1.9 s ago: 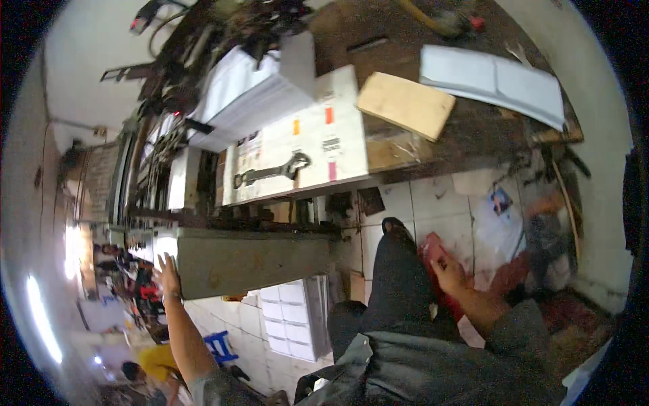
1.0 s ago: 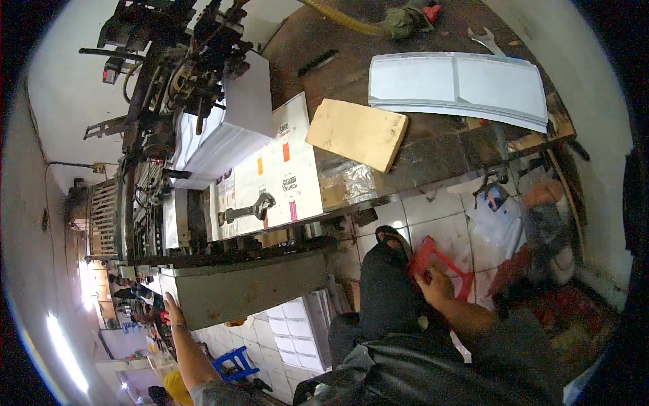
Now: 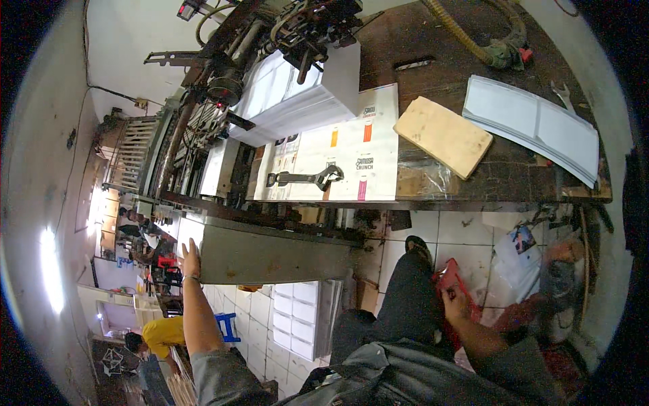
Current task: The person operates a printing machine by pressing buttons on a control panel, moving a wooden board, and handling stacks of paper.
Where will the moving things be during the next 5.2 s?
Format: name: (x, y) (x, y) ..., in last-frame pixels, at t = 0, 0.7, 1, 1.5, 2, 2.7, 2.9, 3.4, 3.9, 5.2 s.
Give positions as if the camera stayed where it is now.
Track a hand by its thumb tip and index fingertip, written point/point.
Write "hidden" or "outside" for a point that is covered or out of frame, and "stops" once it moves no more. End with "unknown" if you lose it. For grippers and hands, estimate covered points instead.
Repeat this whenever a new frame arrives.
light wooden block: (443, 136) (443, 136) (443, 136) (443, 136) (417, 107) (355, 63) (356, 59) (376, 48) (371, 51) (401, 92)
left hand: (194, 240)/(183, 240) (200, 242)/(191, 232) (189, 253)/(182, 236) (192, 249)/(188, 235) (196, 247)/(195, 232) (197, 247)/(193, 235) (198, 244)/(195, 232) (197, 241)/(191, 232) (192, 242)/(190, 236) (198, 238)/(191, 234)
right hand: (442, 292)/(450, 288) (446, 289)/(453, 286) (445, 290)/(451, 290) (425, 267)/(427, 238) (417, 134)/(417, 98) (339, 76)/(347, 75) (346, 61)/(358, 61) (346, 62)/(355, 66) (348, 65)/(355, 72) (395, 128)/(407, 93)

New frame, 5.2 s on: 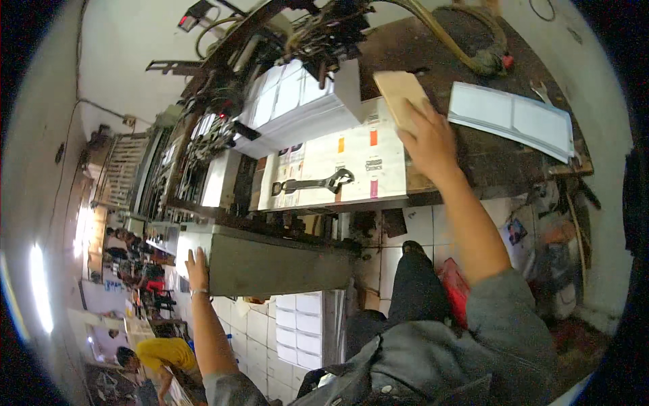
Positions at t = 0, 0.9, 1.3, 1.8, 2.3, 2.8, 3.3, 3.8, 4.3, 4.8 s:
light wooden block: (405, 99) (428, 133) (432, 128) stops
left hand: (200, 253)/(191, 250) (206, 247)/(192, 255) stops
right hand: (400, 131)/(410, 100) (427, 167)/(431, 131) (434, 160)/(438, 126) unknown

